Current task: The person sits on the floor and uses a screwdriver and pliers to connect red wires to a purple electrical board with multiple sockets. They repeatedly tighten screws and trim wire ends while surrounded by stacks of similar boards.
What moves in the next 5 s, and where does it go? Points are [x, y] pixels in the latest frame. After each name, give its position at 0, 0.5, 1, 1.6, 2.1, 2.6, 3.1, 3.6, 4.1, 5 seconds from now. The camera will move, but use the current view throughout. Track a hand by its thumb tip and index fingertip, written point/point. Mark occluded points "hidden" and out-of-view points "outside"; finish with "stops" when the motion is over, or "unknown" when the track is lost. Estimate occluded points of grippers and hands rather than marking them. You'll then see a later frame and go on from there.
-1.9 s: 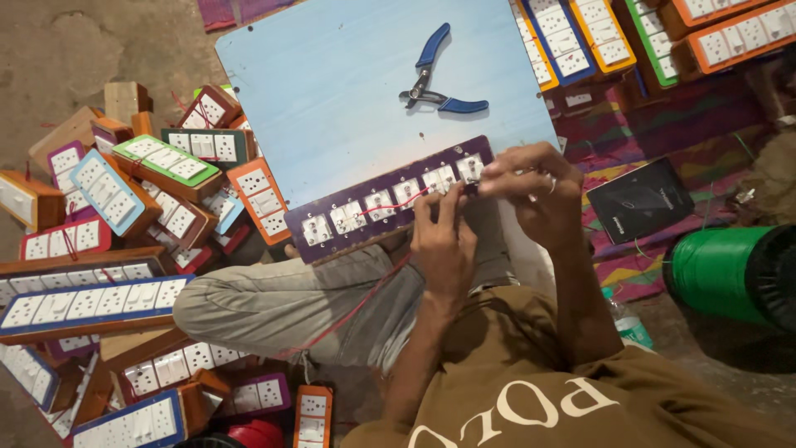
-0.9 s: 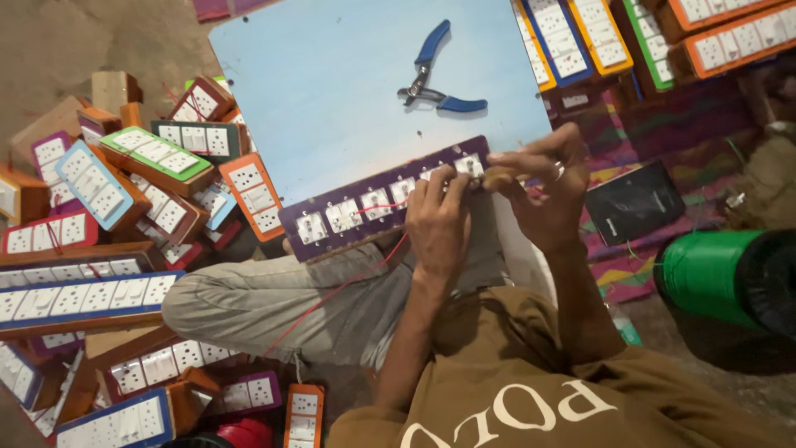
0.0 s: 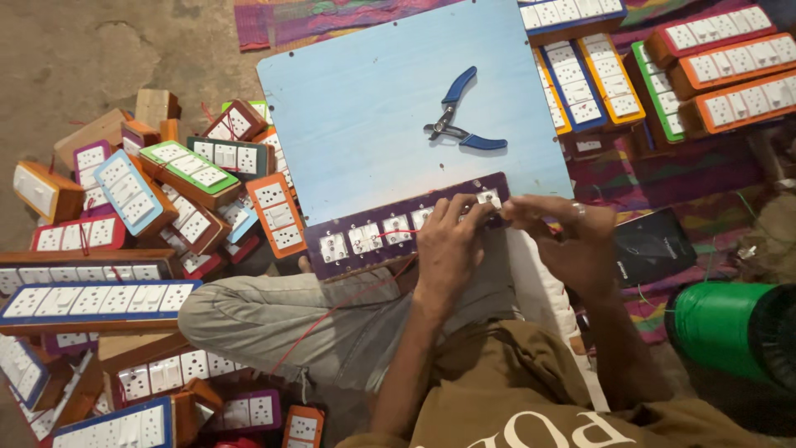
blue-handled pliers: [455, 122] [455, 122] [531, 108] [480, 241] [490, 251] [514, 247] [525, 225] [527, 218] [463, 126] [422, 121]
yellow-handled screwdriver: [517, 218] [426, 183] [426, 183] [426, 183] [426, 183] [426, 183] [426, 183] [426, 183] [426, 183] [539, 198]
long red wire: [342, 302] [330, 305] [332, 310] [346, 294] [344, 306] [370, 316] [370, 300] [358, 299] [349, 309] [323, 331]
left hand: [474, 228]/[490, 204] [487, 223]/[482, 217] [491, 214]/[482, 204] [455, 220]/[449, 213] [468, 228]/[463, 215] [474, 234]/[473, 232] [488, 199]/[480, 200] [510, 206]/[489, 198] [481, 219]/[469, 215] [475, 204]/[459, 220]
right hand: [515, 220]/[518, 198] [437, 150]/[436, 132] [537, 122]/[530, 110] [484, 263]/[475, 250] [475, 264]/[476, 235] [496, 258]/[496, 242] [512, 233]/[524, 182] [518, 235]/[521, 216] [452, 165]/[453, 121] [511, 200]/[510, 188]

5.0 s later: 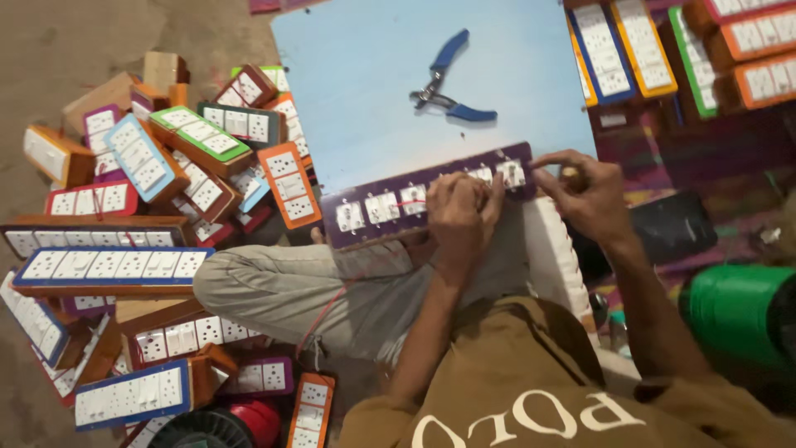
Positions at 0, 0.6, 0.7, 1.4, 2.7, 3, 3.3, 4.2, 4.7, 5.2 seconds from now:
yellow-handled screwdriver: [571, 177] [535, 188] [531, 192] [518, 204] [522, 182] [531, 185] [538, 179] [509, 188] [525, 202] [517, 189]
long red wire: [338, 296] [352, 284] [353, 280] [359, 277] [340, 293] [346, 283] [346, 283] [355, 276] stops
left hand: [502, 179]/[484, 195] [483, 189]/[486, 185] [486, 192]/[491, 179] [485, 191]/[484, 192] [498, 195]/[482, 190] [500, 198]/[483, 196] [502, 194]/[482, 195] [485, 196]/[467, 186] stops
right hand: [541, 177]/[540, 164] [511, 190]/[514, 177] [506, 195]/[513, 183] [512, 199]/[506, 187] [542, 186]/[539, 160] [540, 181]/[543, 155] [539, 177]/[549, 154] [507, 190]/[517, 166] [495, 214]/[517, 186] [516, 205]/[539, 168]

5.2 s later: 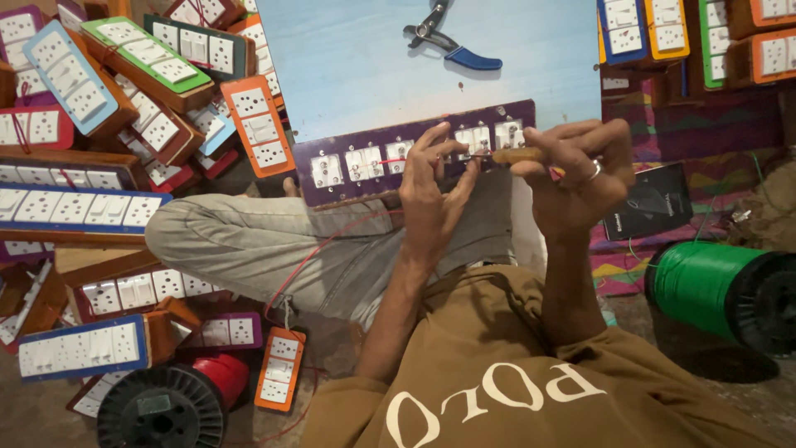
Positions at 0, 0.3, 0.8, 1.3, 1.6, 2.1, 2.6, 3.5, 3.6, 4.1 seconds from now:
yellow-handled screwdriver: [507, 156] [506, 153] [492, 158] [487, 156] [487, 155] [485, 156] [488, 147] [518, 131] [519, 124] [519, 125]
long red wire: [318, 246] [321, 248] [318, 245] [328, 246] [330, 249] [329, 255] [311, 257] [324, 262] [321, 263] [326, 257]
left hand: [474, 162]/[449, 152] [473, 162]/[450, 155] [474, 191]/[453, 203] [453, 186]/[455, 154] [453, 183]/[456, 153] [461, 175]/[459, 154] [464, 167]/[449, 155] [473, 176]/[459, 157] [469, 170]/[454, 152] [473, 169]/[456, 143]
right hand: [507, 174]/[536, 133] [503, 162]/[529, 129] [501, 152]/[500, 140] [508, 147]/[504, 149] [504, 147]/[498, 155] [484, 151]/[487, 135] [509, 137]/[515, 130] [546, 112]/[544, 99] [550, 112]/[549, 97] [545, 110]/[544, 93]

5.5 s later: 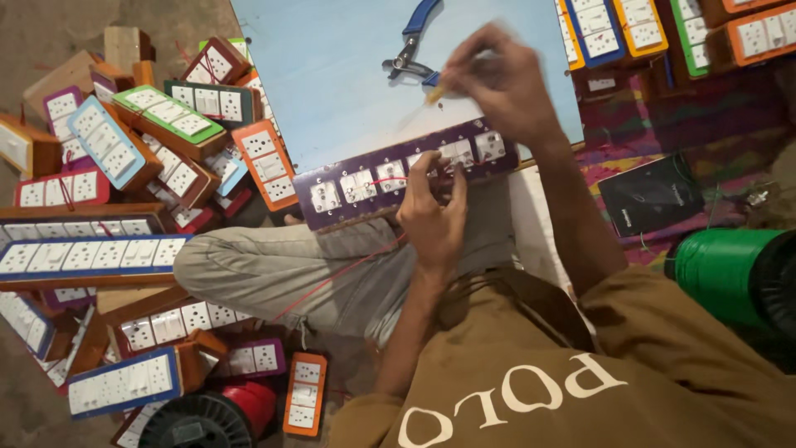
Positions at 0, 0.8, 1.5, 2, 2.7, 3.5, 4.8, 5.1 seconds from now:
blue-handled pliers: [414, 57] [462, 210] [457, 220] [482, 208] [507, 198] [412, 70] stops
yellow-handled screwdriver: [433, 97] [437, 128] [437, 128] [437, 128] [437, 128] hidden [451, 188] [453, 204]
long red wire: [346, 268] [299, 253] [312, 270] [323, 266] [347, 274] [325, 271] [320, 263] [319, 265]
left hand: [460, 168]/[435, 153] [403, 196]/[395, 187] [418, 214]/[418, 196] [424, 192]/[418, 189] [485, 183]/[453, 176] [425, 186]/[402, 194] [417, 184]/[411, 175] [418, 185]/[410, 175]
right hand: [451, 83]/[460, 74] [465, 221]/[446, 215] [456, 231]/[458, 204] [469, 218]/[486, 182] [497, 214]/[502, 196] [448, 122]/[448, 122] [408, 191]/[418, 173] [415, 197]/[425, 183]

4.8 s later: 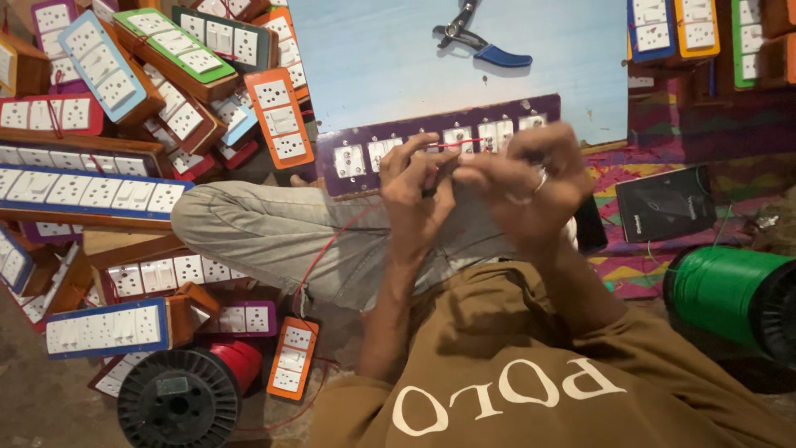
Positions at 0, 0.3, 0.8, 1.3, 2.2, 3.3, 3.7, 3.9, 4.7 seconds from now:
yellow-handled screwdriver: [498, 177] [493, 193] [471, 176] [533, 154] [485, 184] [487, 166] hidden hidden hidden
long red wire: [336, 236] [335, 239] [332, 240] [327, 256] [336, 244] [339, 247] stops
left hand: [449, 166]/[446, 155] [451, 167]/[445, 155] [450, 165]/[443, 163] [454, 158]/[429, 173] [434, 160]/[431, 157] [457, 167]/[428, 175] [440, 177]/[440, 158] [442, 181]/[445, 161] [437, 189]/[438, 172]
right hand: [449, 173]/[468, 155] [453, 180]/[469, 167] [459, 181]/[468, 166] [568, 130]/[576, 108] [462, 171]/[470, 160] [484, 158]/[508, 143] [488, 179]/[475, 180] [488, 172]/[471, 160] [493, 189]/[461, 185]

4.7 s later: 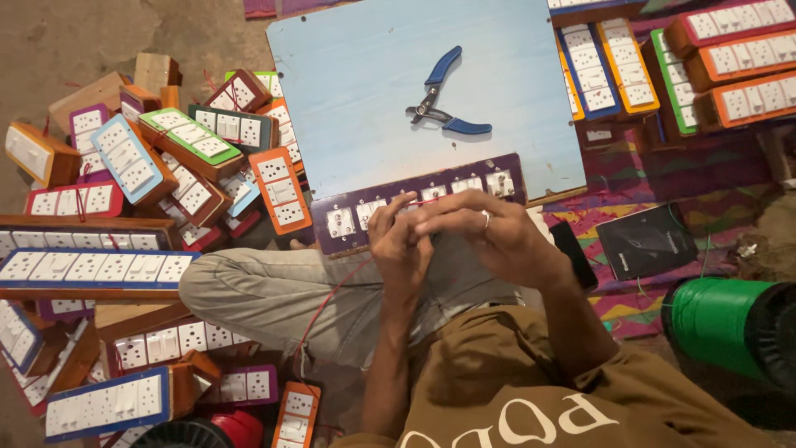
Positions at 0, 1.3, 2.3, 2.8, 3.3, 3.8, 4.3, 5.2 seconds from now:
yellow-handled screwdriver: hidden hidden hidden hidden hidden [474, 186] [466, 189] [452, 194]
purple six-socket board: [418, 204] [418, 204] [418, 204] [418, 204] [418, 204] [447, 187] stops
left hand: [419, 231]/[418, 215] [404, 212]/[379, 219] [408, 220]/[391, 213] [405, 219]/[385, 213] [406, 207]/[387, 211] [445, 199]/[423, 214] [413, 243]/[415, 246] [424, 223]/[424, 197]
right hand: [464, 226]/[433, 224] [471, 189]/[473, 172] [403, 226]/[407, 210] [401, 218]/[388, 205] [450, 183]/[446, 178] [487, 166]/[483, 164] [475, 186]/[473, 182] [477, 188]/[472, 183]

